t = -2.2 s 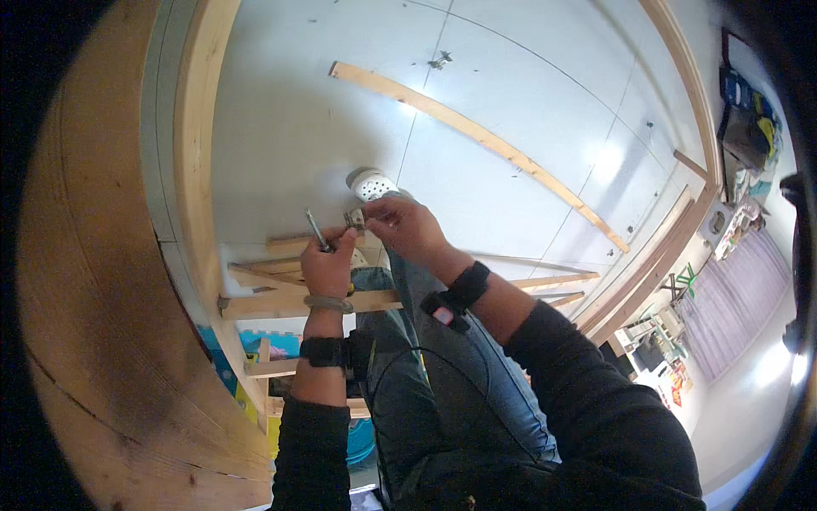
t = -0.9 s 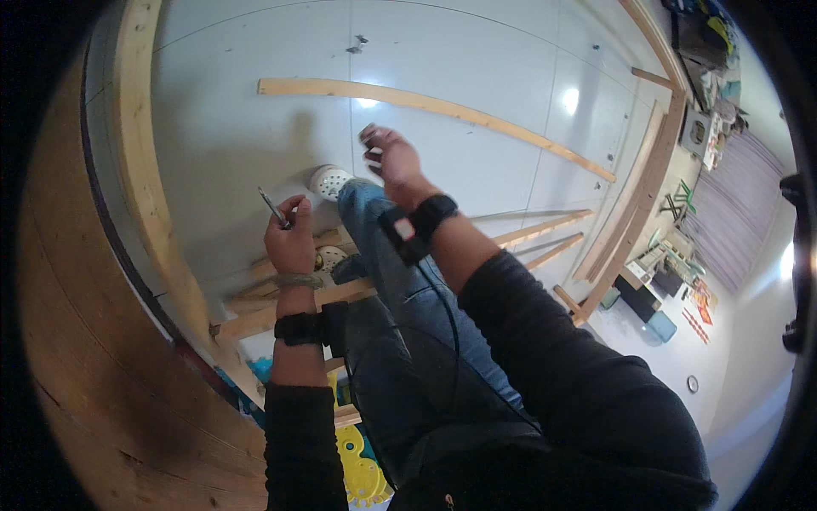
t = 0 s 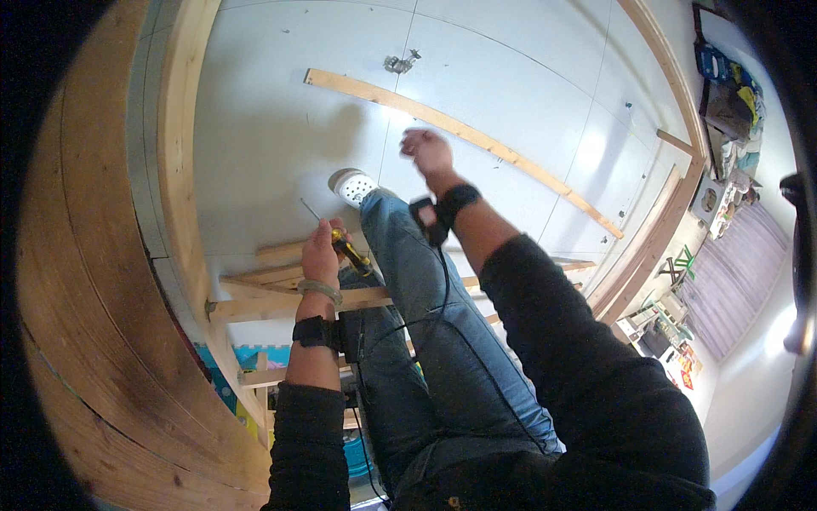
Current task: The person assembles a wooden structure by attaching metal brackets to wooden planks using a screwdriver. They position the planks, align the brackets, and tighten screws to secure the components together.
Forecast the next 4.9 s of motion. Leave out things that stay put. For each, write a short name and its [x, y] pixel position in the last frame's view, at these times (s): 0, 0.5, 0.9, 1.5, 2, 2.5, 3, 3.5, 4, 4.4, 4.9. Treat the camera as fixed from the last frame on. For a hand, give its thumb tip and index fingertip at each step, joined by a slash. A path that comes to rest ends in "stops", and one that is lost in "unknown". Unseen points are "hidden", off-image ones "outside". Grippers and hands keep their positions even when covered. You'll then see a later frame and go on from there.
yellow and black screwdriver: [337, 239] [417, 205] [446, 207] [313, 295] [244, 302] [265, 284] [315, 273] [293, 253] [287, 241] [284, 251] [259, 271]
left hand: [322, 222]/[340, 224] [368, 194]/[370, 182] [371, 242]/[369, 229] [276, 323]/[275, 317] [251, 313]/[248, 304] [259, 298]/[261, 292] [261, 311]/[264, 296] [260, 308]/[274, 280] [237, 303]/[236, 289] [238, 301]/[236, 296] [242, 302]/[239, 289]
right hand: [410, 134]/[403, 133] [419, 174]/[404, 180] [445, 186]/[440, 189] [320, 307]/[314, 288] [256, 312]/[253, 298] [271, 293]/[272, 282] [327, 281]/[327, 275] [309, 260]/[308, 262] [305, 255]/[296, 245] [300, 263]/[296, 254] [275, 279]/[268, 268]

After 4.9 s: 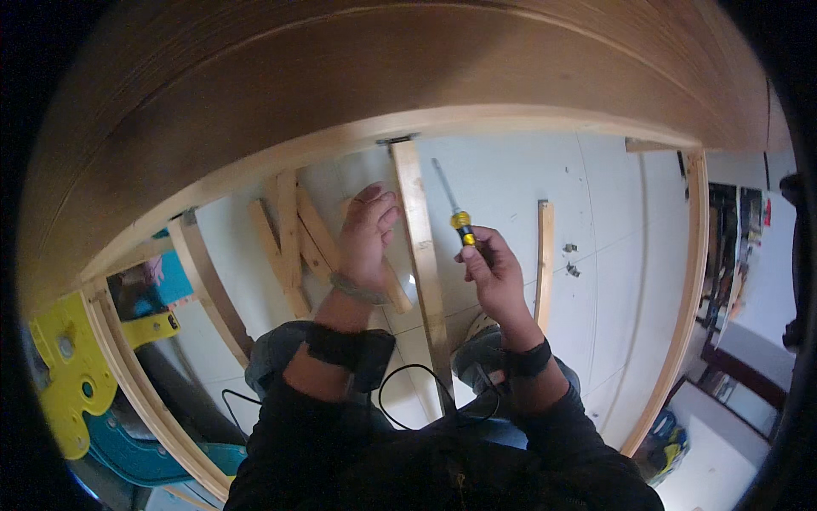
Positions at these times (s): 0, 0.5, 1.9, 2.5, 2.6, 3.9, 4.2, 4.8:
yellow and black screwdriver: [461, 222] [465, 224] [435, 202] [437, 199] [440, 198] [461, 193] [467, 194] [428, 199]
left hand: [380, 197]/[383, 188] [363, 190]/[370, 180] [377, 138]/[411, 152] [374, 162]/[368, 160] [369, 160]/[377, 161] [431, 190]/[420, 168] [430, 189]/[421, 167] [417, 169]/[414, 167]
right hand: [466, 250]/[465, 234] [473, 251]/[464, 241] [439, 228]/[446, 216] [452, 216]/[438, 210] [461, 211]/[440, 208] [489, 227]/[463, 210] [472, 231]/[462, 219] [450, 232]/[432, 228]

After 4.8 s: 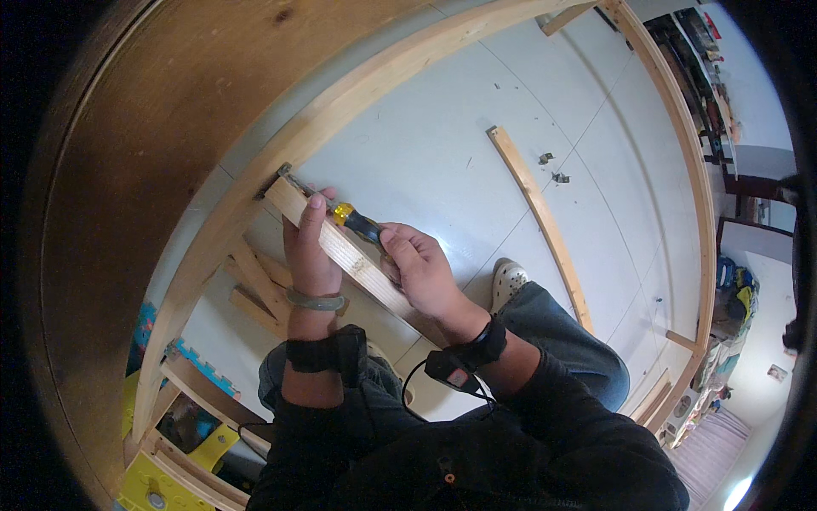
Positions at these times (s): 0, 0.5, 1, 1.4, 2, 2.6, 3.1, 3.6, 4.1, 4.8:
yellow and black screwdriver: [345, 215] [347, 211] [346, 209] [335, 204] [322, 200] [324, 201] [310, 202] [311, 202] [319, 201] [318, 206]
left hand: [313, 196]/[316, 191] [326, 205]/[312, 188] [320, 209]/[343, 194] [314, 202]/[323, 190] [310, 213]/[301, 189] [312, 211]/[303, 189] [282, 200]/[279, 198] [290, 214]/[288, 199] [299, 210]/[297, 191] [298, 213]/[301, 201]
right hand: [384, 234]/[368, 238] [387, 226]/[371, 231] [382, 226]/[368, 221] [371, 230]/[356, 223] [362, 219]/[349, 210] [362, 217]/[347, 213] [364, 212]/[344, 225] [357, 213]/[349, 232] [359, 211]/[352, 229] [354, 217]/[347, 237]

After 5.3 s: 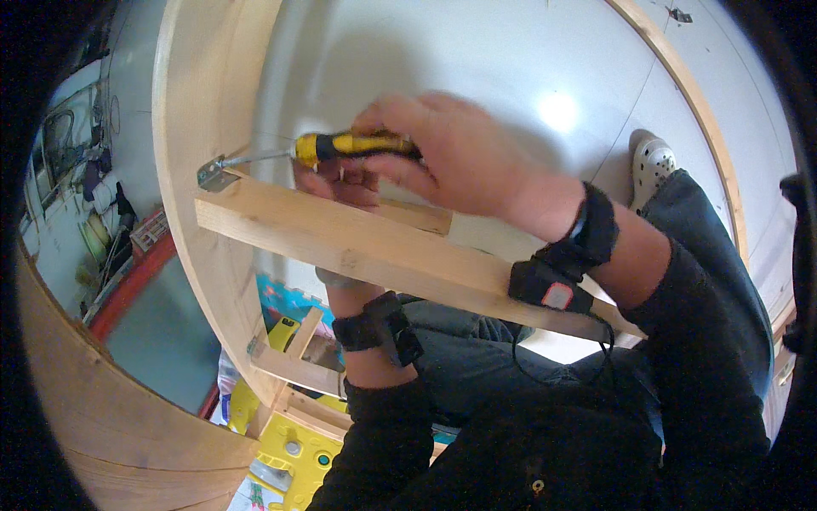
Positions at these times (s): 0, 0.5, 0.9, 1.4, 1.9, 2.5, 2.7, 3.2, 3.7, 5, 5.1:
yellow and black screwdriver: [309, 149] [320, 137] [322, 160] [324, 150] [322, 153] [319, 149] [319, 141] [362, 138] [328, 150] stops
left hand: [299, 183]/[314, 143] [344, 148]/[335, 121] [332, 182]/[336, 138] [324, 167]/[304, 126] [341, 169]/[312, 127] [327, 161]/[310, 122] [332, 162]/[305, 116] [350, 148]/[334, 109] [300, 164]/[286, 135] [289, 153]/[284, 138] [290, 150]/[285, 138]
right hand: [372, 160]/[372, 130] [385, 100]/[395, 157] [378, 176]/[386, 165] [397, 130]/[395, 183] [384, 162]/[390, 154] [368, 174]/[382, 128] [391, 114]/[394, 157] [419, 156]/[423, 138] [373, 153]/[375, 149] [368, 126]/[368, 172] [368, 125]/[368, 171]

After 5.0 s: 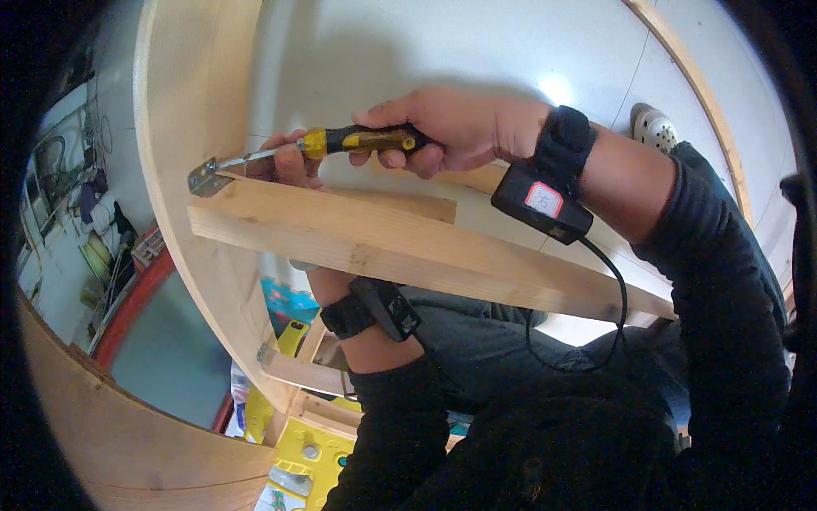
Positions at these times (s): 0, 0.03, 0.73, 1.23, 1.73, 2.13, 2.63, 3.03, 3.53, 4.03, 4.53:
left hand: [278, 153]/[271, 139] [278, 150]/[272, 139] [275, 146]/[271, 136] [270, 146]/[269, 147] [279, 142]/[260, 139] [269, 148]/[265, 131] [269, 144]/[267, 131] [278, 150]/[268, 138] [322, 137]/[301, 112] [319, 139]/[303, 108] [314, 134]/[292, 108]
right hand: [358, 117]/[361, 165] [358, 116]/[361, 164] [358, 112]/[361, 158] [356, 116]/[359, 164] [356, 111]/[359, 159] [348, 126]/[354, 142] [348, 118]/[353, 140] [348, 125]/[360, 153] [360, 104]/[373, 105] [364, 131]/[368, 97] [362, 133]/[357, 131]

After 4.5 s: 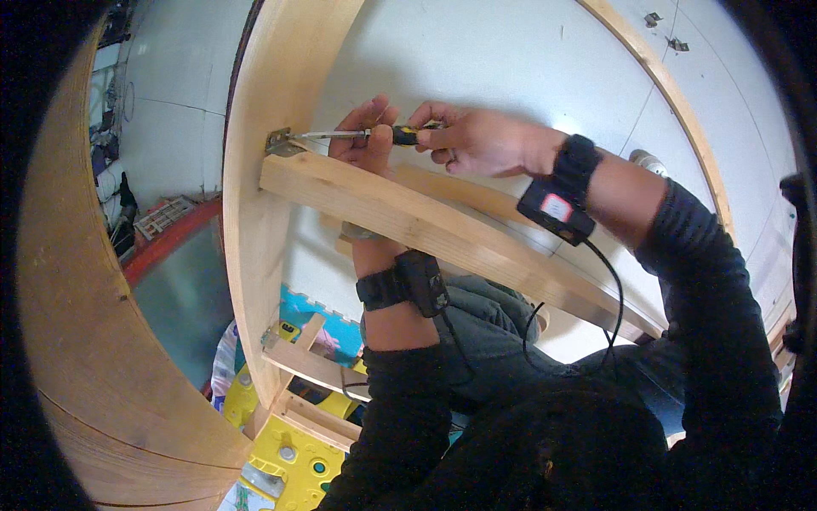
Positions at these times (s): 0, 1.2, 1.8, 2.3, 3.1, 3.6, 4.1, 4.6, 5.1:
yellow and black screwdriver: [380, 134] [361, 134] [365, 143] [370, 128] [366, 141] [372, 126] [368, 122] [369, 121] [412, 138]
left hand: [380, 127]/[359, 102] [380, 133]/[354, 117] [377, 143]/[353, 127] [374, 131]/[354, 120] [397, 123]/[370, 113] [391, 128]/[364, 106] [382, 128]/[361, 108] [374, 126]/[348, 102] [422, 149]/[411, 130]
right hand: [416, 137]/[409, 135] [392, 128]/[386, 142] [397, 135]/[398, 165] [413, 113]/[411, 129] [405, 134]/[418, 166] [411, 118]/[415, 139] [406, 108]/[408, 127] [404, 107]/[407, 117] [373, 78]/[373, 77]

